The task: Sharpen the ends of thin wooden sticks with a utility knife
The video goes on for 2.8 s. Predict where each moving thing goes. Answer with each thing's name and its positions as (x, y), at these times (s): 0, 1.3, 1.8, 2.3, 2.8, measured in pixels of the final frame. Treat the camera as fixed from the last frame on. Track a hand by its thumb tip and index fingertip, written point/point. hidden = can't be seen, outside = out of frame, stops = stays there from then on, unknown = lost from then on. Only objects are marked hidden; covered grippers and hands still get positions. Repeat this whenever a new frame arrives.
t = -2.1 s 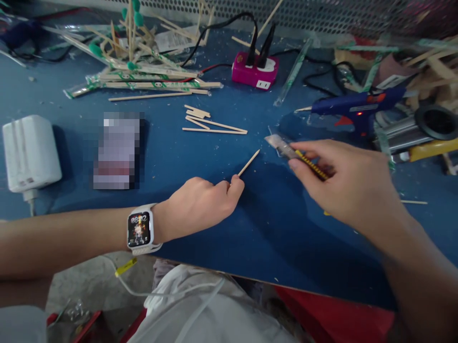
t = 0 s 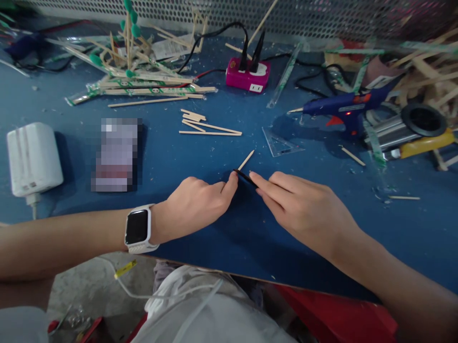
right hand: (267, 189)/(251, 175) (262, 189)/(250, 176) stops

